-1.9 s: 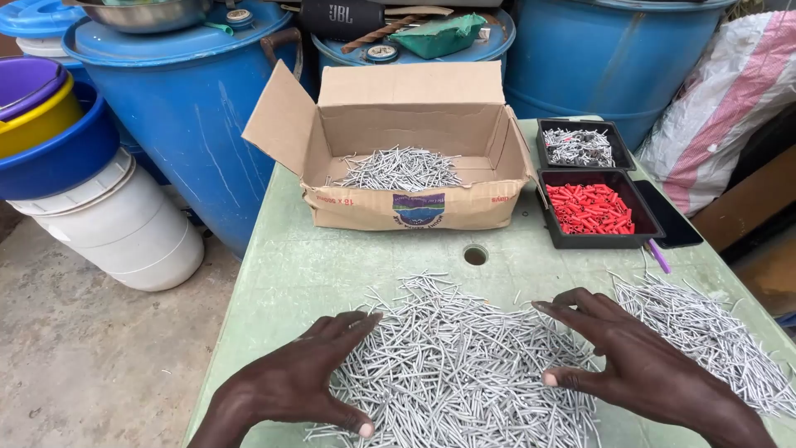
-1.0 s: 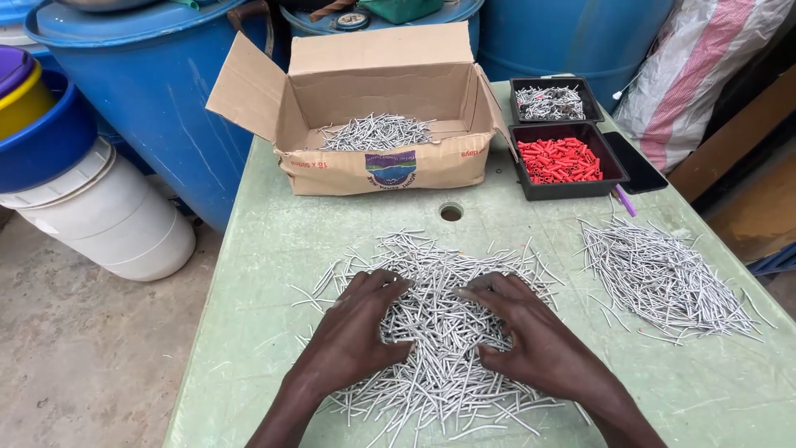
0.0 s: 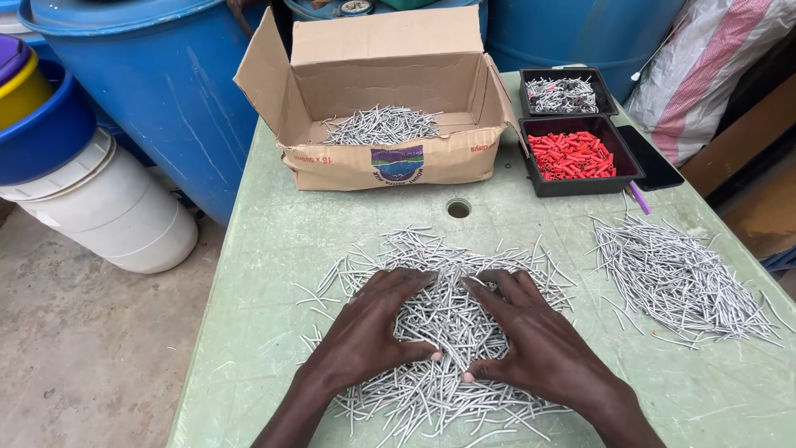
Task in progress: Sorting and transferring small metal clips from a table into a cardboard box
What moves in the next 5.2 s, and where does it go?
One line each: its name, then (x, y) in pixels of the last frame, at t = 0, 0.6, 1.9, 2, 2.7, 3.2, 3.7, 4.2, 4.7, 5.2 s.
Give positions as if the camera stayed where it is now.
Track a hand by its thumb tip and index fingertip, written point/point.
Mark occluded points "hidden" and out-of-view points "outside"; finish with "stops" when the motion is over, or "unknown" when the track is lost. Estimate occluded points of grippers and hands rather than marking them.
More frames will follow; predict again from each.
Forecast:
large pile of grey metal clips: (445, 339) (445, 367) (447, 301) (447, 301) (447, 301) (447, 301) (447, 301) (438, 312) (445, 319) (443, 324)
handful of grey metal clips: (448, 316) (448, 313) (434, 260) (428, 252) (367, 102) (408, 119) hidden hidden hidden hidden
left hand: (442, 363)/(436, 273) (441, 349)/(442, 268) (432, 282)/(429, 221) (427, 273)/(423, 214) (365, 121)/(364, 75) (401, 127)/(402, 97) (318, 223)/(336, 213) (359, 247)/(384, 234) (316, 280)/(327, 252) (354, 287)/(369, 246)
right hand: (467, 385)/(461, 279) (453, 366)/(448, 279) (444, 291)/(438, 239) (436, 282)/(428, 228) (373, 130)/(363, 82) (437, 125)/(420, 110) (430, 205)/(402, 191) (433, 243)/(395, 251) (448, 240)/(426, 231) (413, 252)/(404, 242)

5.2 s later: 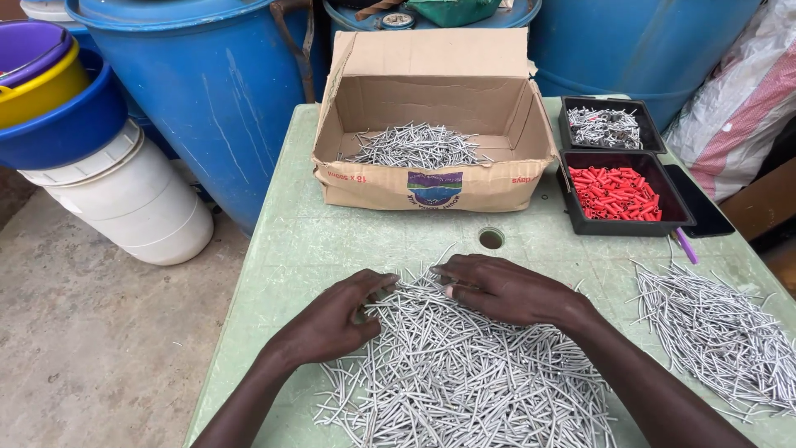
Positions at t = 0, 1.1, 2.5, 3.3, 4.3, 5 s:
large pile of grey metal clips: (470, 371) (474, 368) (468, 393) (471, 335) stops
handful of grey metal clips: hidden hidden (429, 318) (421, 272) (433, 71) (426, 146)
left hand: (380, 323)/(397, 278) (392, 348)/(408, 293) (415, 349)/(426, 295) (406, 301)/(418, 262) (414, 99)/(426, 77) (400, 153)/(415, 155)
right hand: (446, 292)/(434, 277) (482, 276)/(447, 266) (448, 354)/(428, 289) (428, 305)/(411, 256) (454, 94)/(448, 74) (454, 155)/(436, 139)

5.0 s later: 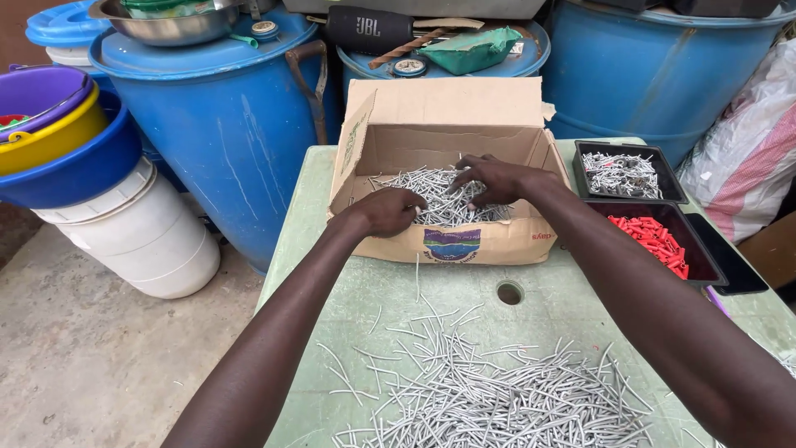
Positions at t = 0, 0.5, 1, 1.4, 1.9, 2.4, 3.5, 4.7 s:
large pile of grey metal clips: (491, 401) (491, 401) (491, 401) (488, 445) outside outside outside (487, 445)
left hand: (414, 208)/(430, 209) (436, 196)/(435, 200) (353, 319)/(376, 299) (362, 383)/(367, 353) (404, 423)/(403, 359) outside/(455, 437) outside/(473, 423) outside/(507, 415)
right hand: (469, 206)/(450, 190) (508, 207)/(497, 202) (435, 277)/(427, 283) (464, 334)/(457, 333) (465, 391)/(458, 376) outside/(507, 427) outside/(527, 422) outside/(519, 414)

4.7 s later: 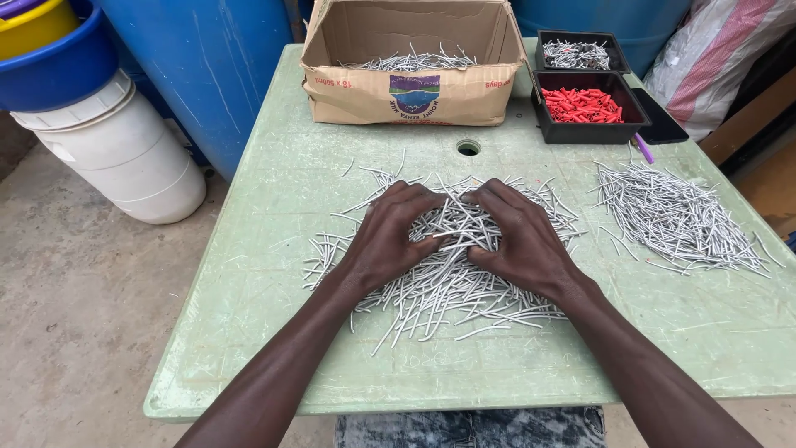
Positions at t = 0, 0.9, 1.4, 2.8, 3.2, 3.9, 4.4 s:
large pile of grey metal clips: (445, 274) (452, 262) (452, 262) (452, 262) (452, 262) (457, 262) (454, 254)
handful of grey metal clips: (455, 227) (455, 140) (442, 132) hidden hidden hidden hidden
left hand: (441, 236)/(451, 201) (442, 152)/(439, 107) (431, 144)/(422, 104) (378, 64)/(401, 48) (346, 187)/(342, 166) (436, 200)/(435, 182) (395, 187)/(392, 158)
right hand: (476, 249)/(462, 202) (464, 174)/(448, 116) (450, 157)/(433, 109) (396, 76)/(398, 95) (478, 106)/(454, 82) (548, 228)/(525, 210) (578, 237)/(581, 226)

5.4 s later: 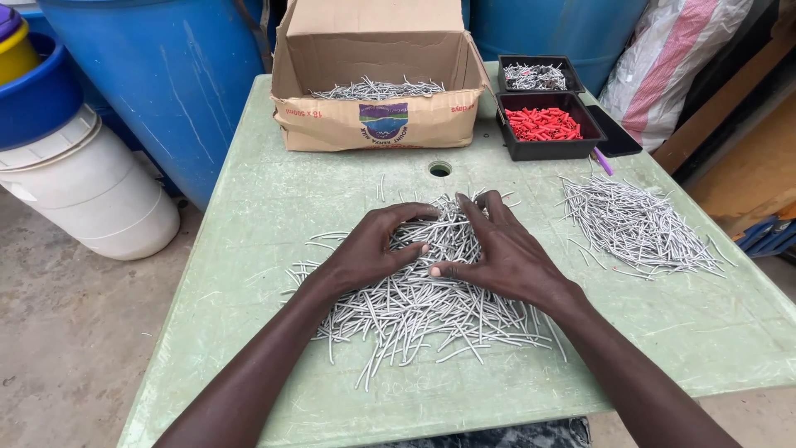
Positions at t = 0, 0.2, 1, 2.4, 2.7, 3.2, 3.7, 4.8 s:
handful of grey metal clips: (440, 236) (434, 239) (429, 239) (437, 232) (437, 221) (422, 171) (377, 151) (349, 95)
left hand: (423, 247)/(439, 213) (420, 243)/(435, 218) (410, 225)/(421, 216) (428, 256)/(431, 219) (427, 241)/(431, 207) (402, 194)/(414, 153) (360, 175)/(373, 133) (337, 90)/(350, 70)
right hand: (431, 273)/(459, 199) (416, 284)/(440, 194) (419, 269)/(428, 226) (443, 253)/(433, 224) (441, 240)/(435, 210) (426, 190)/(420, 156) (378, 173)/(374, 137) (358, 123)/(347, 103)

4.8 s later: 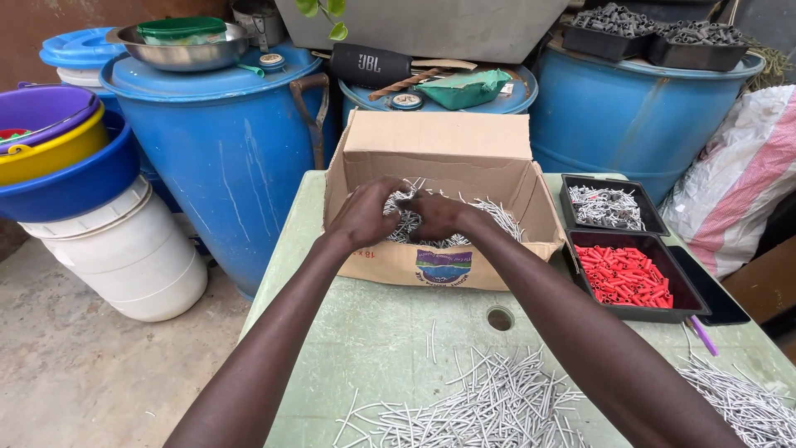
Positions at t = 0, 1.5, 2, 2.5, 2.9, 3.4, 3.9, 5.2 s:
large pile of grey metal clips: (479, 408) (471, 434) (481, 432) outside (489, 446) outside outside outside
left hand: (393, 216)/(408, 194) outside/(450, 444) outside outside/(458, 444) outside/(420, 442) outside/(460, 431) outside/(487, 432) outside/(534, 419)
right hand: (409, 240)/(398, 213) outside/(527, 440) (510, 394)/(489, 374) outside outside outside/(570, 432) outside/(550, 426) (556, 383)/(548, 386)

